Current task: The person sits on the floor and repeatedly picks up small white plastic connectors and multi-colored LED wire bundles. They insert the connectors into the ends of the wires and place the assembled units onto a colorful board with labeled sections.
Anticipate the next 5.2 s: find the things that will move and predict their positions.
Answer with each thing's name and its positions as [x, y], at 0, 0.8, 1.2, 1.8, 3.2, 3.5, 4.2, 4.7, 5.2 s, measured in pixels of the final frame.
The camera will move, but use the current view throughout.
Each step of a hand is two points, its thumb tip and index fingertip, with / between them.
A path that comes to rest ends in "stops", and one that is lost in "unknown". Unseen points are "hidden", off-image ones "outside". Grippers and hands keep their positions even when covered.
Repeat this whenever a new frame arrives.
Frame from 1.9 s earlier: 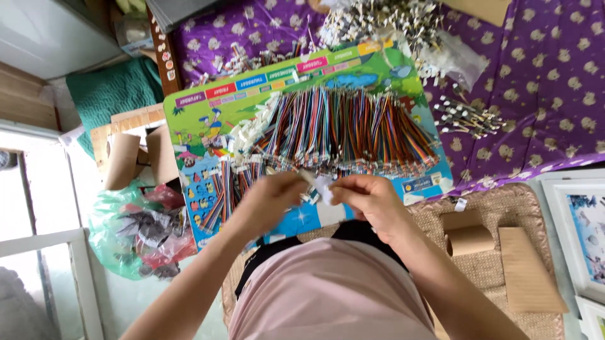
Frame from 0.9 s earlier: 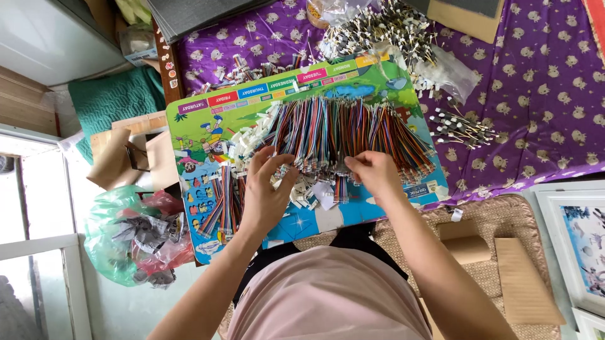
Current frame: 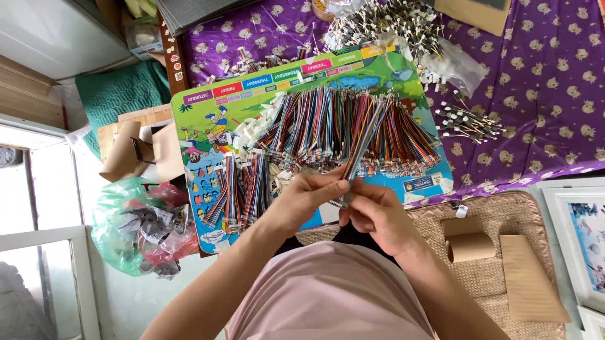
multi-colored wire bundle: [362, 148] [317, 175] [318, 213] [302, 217] [295, 207] [294, 207] [290, 217] [281, 229] [280, 234]
small white plastic connector: hidden hidden hidden hidden hidden [325, 177] [321, 182] [319, 186] [325, 208]
left hand: [349, 182]/[357, 194] [312, 136]/[322, 136] [340, 186]/[340, 191] [330, 187]/[326, 192] [320, 173]/[322, 180] [317, 172]/[318, 180] [322, 183]/[323, 187] [318, 208]/[323, 208] [317, 218]/[325, 214]
right hand: [347, 198]/[338, 200] [341, 226]/[346, 237] [346, 161]/[344, 188] [328, 159]/[325, 177] [320, 146]/[326, 183] [329, 155]/[337, 189] [323, 166]/[320, 176] [333, 194]/[328, 162] [327, 211]/[318, 204]

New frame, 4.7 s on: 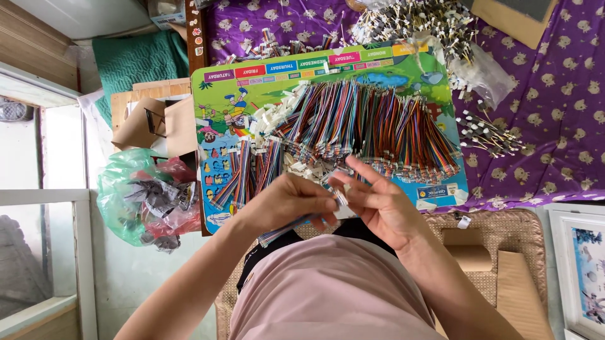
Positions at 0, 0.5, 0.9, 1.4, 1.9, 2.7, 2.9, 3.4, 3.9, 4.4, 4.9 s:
multi-colored wire bundle: [295, 223] [293, 227] [293, 223] [286, 215] [285, 216] [285, 215] [284, 211] [284, 213] [284, 215] [288, 218] [291, 220]
small white plastic connector: [337, 183] [340, 207] [346, 209] [340, 204] [340, 205] [342, 206] [343, 204] [342, 203] [341, 206] [340, 201] [336, 206]
left hand: [335, 207]/[340, 207] [333, 217]/[341, 214] [337, 219]/[345, 216] [330, 215]/[333, 214] [330, 215]/[335, 214] [331, 216]/[337, 215] [333, 215]/[340, 212] [332, 211]/[338, 209] [333, 214]/[336, 213] [327, 205]/[333, 213] [328, 209]/[331, 219]
right hand: [351, 194]/[348, 160] [342, 210]/[333, 202] [343, 208]/[332, 199] [345, 205]/[334, 193] [345, 205]/[336, 195] [344, 208]/[337, 198] [346, 207]/[338, 197] [345, 204]/[337, 194] [341, 209]/[335, 198] [339, 201]/[338, 193] [333, 210]/[332, 202]

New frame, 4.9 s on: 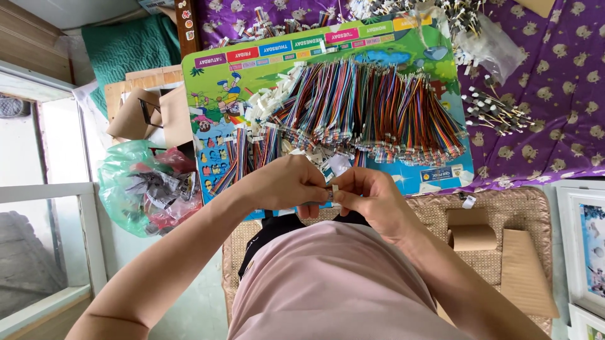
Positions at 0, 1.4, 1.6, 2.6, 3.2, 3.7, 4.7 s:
multi-colored wire bundle: [287, 210] [268, 166] stops
multi-colored wire bundle: hidden hidden hidden hidden hidden [354, 132] [357, 120]
handful of white plastic connectors: hidden [287, 164] [290, 159] [329, 171] [361, 153] [436, 152] [391, 190]
left hand: [326, 197]/[329, 207] [243, 153]/[226, 145] [247, 154]/[228, 147] [339, 193]/[336, 190] [348, 169]/[347, 164] [353, 164]/[352, 158] [390, 156]/[395, 167]
right hand: [332, 197]/[331, 189] [287, 184]/[285, 170] [285, 177]/[291, 173] [328, 139]/[323, 153] [362, 126]/[346, 135] [428, 124]/[415, 136] [369, 174]/[366, 176]

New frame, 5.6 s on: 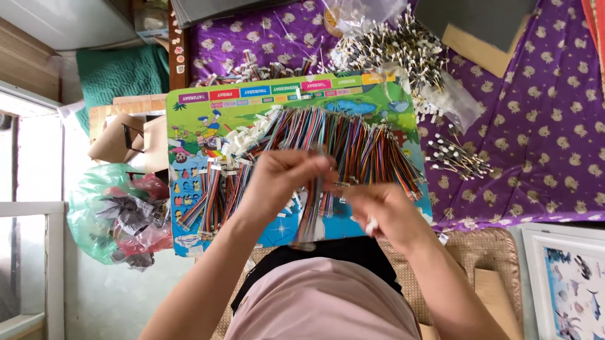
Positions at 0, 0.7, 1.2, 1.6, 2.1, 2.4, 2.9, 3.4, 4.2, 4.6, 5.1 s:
multi-colored wire bundle: [311, 200] [311, 210] [310, 218] [309, 228] [307, 224] [308, 227] [303, 221] [295, 208] [288, 207] [288, 207] [287, 213]
handful of white plastic connectors: [372, 226] [366, 197] [370, 198] [362, 208] [360, 195] [353, 201] [351, 217] [356, 214] [370, 209] [370, 212] [366, 199]
small white plastic connector: hidden hidden hidden hidden hidden [334, 189] [338, 200] [338, 190] [339, 198] [340, 202] [337, 198]
left hand: [328, 162]/[333, 166] [343, 185]/[340, 191] [341, 191]/[336, 200] [346, 195]/[344, 206] [339, 206]/[339, 212] [342, 208]/[342, 215] [335, 210]/[339, 213] [335, 197]/[338, 200] [329, 211]/[332, 211] stops
right hand: [345, 196]/[344, 216] [344, 166]/[336, 175] [346, 167]/[349, 189] [337, 168]/[347, 201] [354, 180]/[338, 172] [344, 185]/[334, 178] [339, 201]/[335, 199] [337, 194]/[331, 193] [346, 198]/[339, 195] [343, 201]/[338, 199] [336, 199]/[337, 198]

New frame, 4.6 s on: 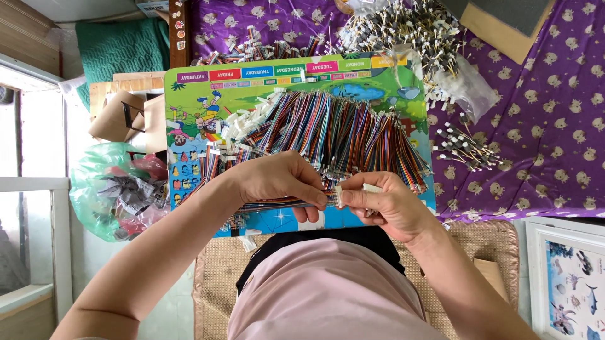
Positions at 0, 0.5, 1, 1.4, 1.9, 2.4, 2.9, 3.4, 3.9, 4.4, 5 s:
multi-colored wire bundle: [282, 202] [283, 206] [279, 210] [269, 205] [295, 199] [275, 188] [288, 189] [278, 189] [227, 166] stops
multi-colored wire bundle: hidden hidden hidden hidden hidden hidden hidden hidden [304, 136] [319, 141] [305, 148]
handful of white plastic connectors: [370, 208] [365, 194] [358, 197] [359, 189] [357, 193] [354, 193] [354, 188] [344, 200] [348, 190] [352, 206] [354, 196]
small white plastic connector: [338, 196] [336, 192] [327, 200] [327, 191] [326, 194] [307, 176] [317, 183] [305, 179] hidden hidden hidden
left hand: [326, 207]/[329, 207] [327, 201]/[327, 206] [315, 203]/[316, 218] [310, 194]/[314, 211] [316, 203]/[312, 218] [298, 178]/[306, 186] [309, 190]/[308, 200] [301, 188]/[306, 192] [301, 155]/[295, 149] [331, 181]/[337, 178] [319, 155]/[321, 167]
right hand: [342, 196]/[337, 192] [335, 192]/[335, 192] [324, 199]/[325, 198] [329, 192]/[329, 189] [328, 195]/[327, 192] [331, 180]/[325, 178] [326, 183]/[324, 188] [318, 187]/[317, 191] [336, 165]/[324, 168] [327, 185]/[332, 199] [319, 196]/[325, 210]

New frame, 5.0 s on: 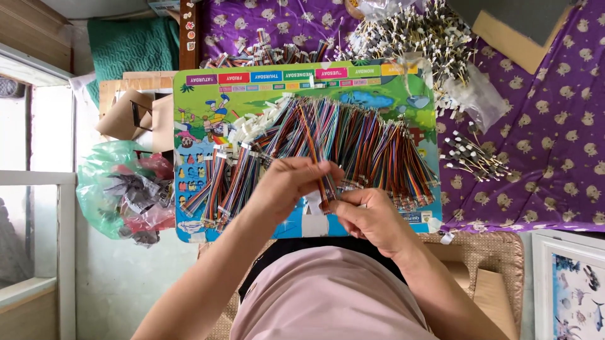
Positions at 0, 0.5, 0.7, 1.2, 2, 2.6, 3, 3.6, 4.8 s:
multi-colored wire bundle: [316, 156] [311, 177] [311, 200] [315, 225] [304, 227] [297, 223] [288, 218] [285, 211] [286, 215]
handful of white plastic connectors: [363, 207] hidden hidden hidden [362, 201] [354, 212] [372, 214] [373, 215] [372, 220]
small white plastic connector: hidden hidden hidden hidden [363, 181] [342, 203] [342, 199] [340, 202] [343, 210]
left hand: [329, 164]/[331, 176] [298, 126]/[308, 128] [328, 152]/[333, 156] [348, 195]/[347, 202] [340, 209]/[340, 216] [336, 212]/[338, 219] [330, 212]/[330, 215] [329, 214]/[331, 215] [333, 219]/[334, 221]
right hand: [327, 206]/[334, 220] [324, 217]/[333, 236] [341, 209]/[339, 220] [349, 172]/[347, 187] [348, 187]/[342, 179] [338, 198]/[334, 197] [348, 199]/[340, 197] [349, 202]/[341, 196] [351, 211]/[345, 205]

